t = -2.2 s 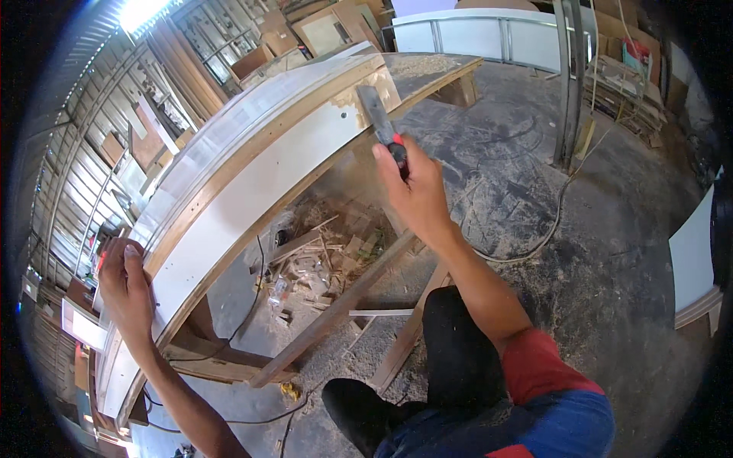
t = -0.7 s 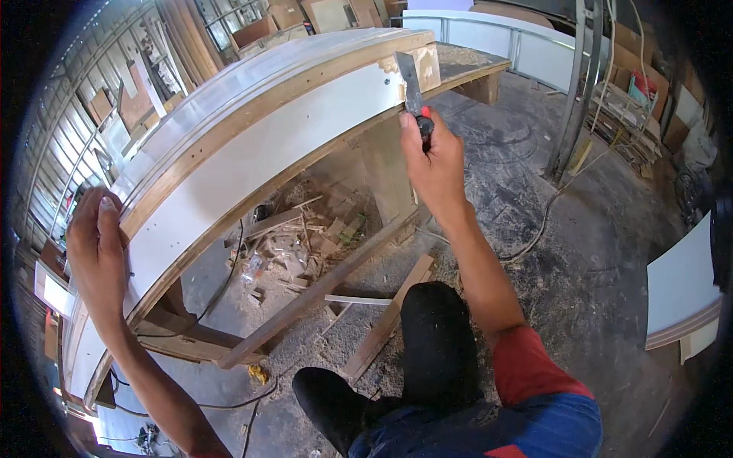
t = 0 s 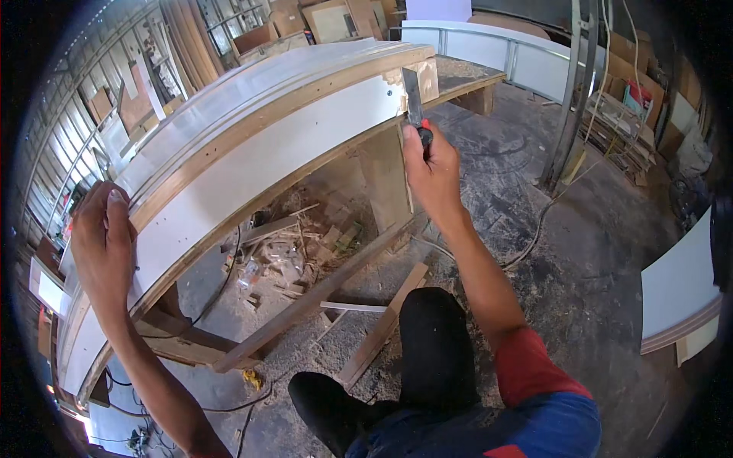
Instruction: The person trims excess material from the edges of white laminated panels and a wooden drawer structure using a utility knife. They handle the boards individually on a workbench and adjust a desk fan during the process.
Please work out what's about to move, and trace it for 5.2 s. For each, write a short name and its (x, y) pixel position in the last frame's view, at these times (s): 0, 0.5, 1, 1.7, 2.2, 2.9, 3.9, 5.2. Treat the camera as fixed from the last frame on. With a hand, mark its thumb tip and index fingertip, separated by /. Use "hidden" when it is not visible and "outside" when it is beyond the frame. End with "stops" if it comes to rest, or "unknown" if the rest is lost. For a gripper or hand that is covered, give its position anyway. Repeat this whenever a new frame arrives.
red and black utility knife: (418, 119) (403, 168) (415, 140) (401, 262) (465, 305) (465, 284) (423, 196) (420, 125)
left hand: (110, 191)/(114, 213) (103, 194)/(109, 213) (105, 196)/(109, 209) (110, 192)/(115, 204) (116, 189)/(122, 197) (112, 195)/(118, 192) (98, 228)/(101, 242) (92, 226)/(99, 243)
right hand: (403, 133)/(405, 139) (384, 177)/(389, 175) (387, 160)/(390, 168) (393, 274)/(397, 269) (452, 313)/(457, 310) (451, 297)/(463, 277) (419, 204)/(427, 188) (420, 147)/(425, 138)

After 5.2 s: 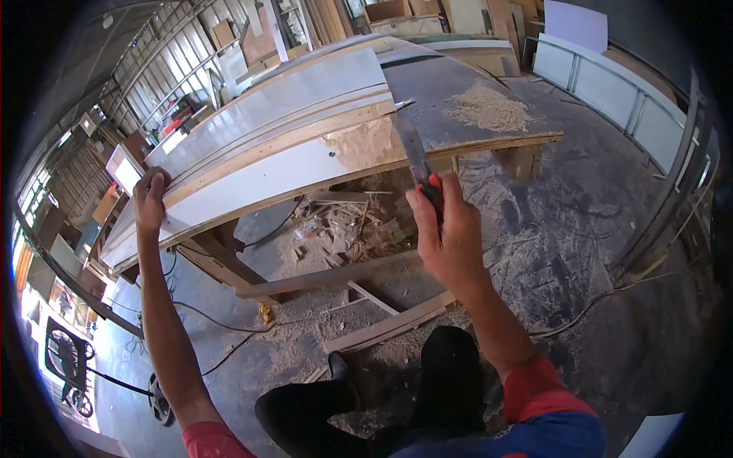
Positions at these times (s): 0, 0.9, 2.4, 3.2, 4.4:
red and black utility knife: (423, 174) (428, 171) (404, 242) (415, 188) (423, 161)
right hand: (409, 199)/(427, 190) (414, 194)/(433, 182) (410, 250)/(423, 238) (395, 212)/(413, 201) (410, 181)/(426, 173)

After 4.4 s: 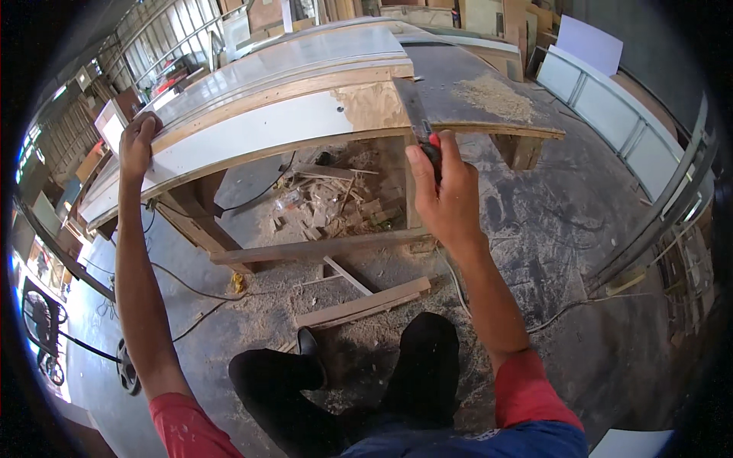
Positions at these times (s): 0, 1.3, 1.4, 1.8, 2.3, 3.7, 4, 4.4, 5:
red and black utility knife: (425, 136) (442, 98) (445, 96) (439, 94) (465, 119) (460, 74) (473, 76) (470, 80) (409, 180)
left hand: (151, 119)/(154, 129) (156, 118)/(159, 126) (156, 119)/(158, 126) (152, 116)/(156, 125) (153, 117)/(156, 128) (360, 174)/(386, 113) (299, 174)/(314, 127) (183, 85)/(188, 66) (190, 99)/(191, 108)
right hand: (409, 153)/(425, 149) (439, 118)/(458, 99) (445, 114)/(462, 95) (441, 114)/(460, 92) (453, 143)/(475, 126) (446, 70)/(461, 78) (462, 69)/(475, 70) (459, 71)/(474, 73) (413, 173)/(405, 174)

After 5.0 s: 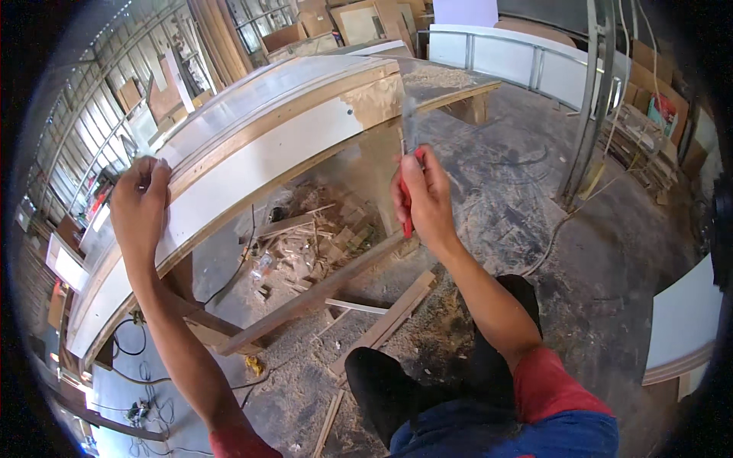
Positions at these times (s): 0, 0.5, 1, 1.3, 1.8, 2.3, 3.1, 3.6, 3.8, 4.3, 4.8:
red and black utility knife: (408, 163) (377, 142) (375, 153) (374, 143) (373, 140) (361, 190) (366, 166) (364, 155) (337, 169) (376, 143) (398, 142)
left hand: (159, 165)/(159, 178) (144, 167)/(146, 192) (147, 166)/(146, 189) (146, 168)/(146, 187) (145, 170)/(146, 186) (150, 161)/(150, 172) (150, 164)/(151, 178) (153, 164)/(154, 176) (152, 167)/(153, 181) (151, 170)/(150, 179) (156, 158)/(156, 169)
right hand: (411, 153)/(399, 161) (372, 156)/(366, 163) (371, 166)/(374, 170) (372, 156)/(374, 163) (373, 157)/(370, 167) (356, 191)/(342, 200) (371, 164)/(352, 179) (363, 151)/(354, 176) (339, 167)/(328, 196) (376, 146)/(364, 163) (393, 154)/(394, 173)

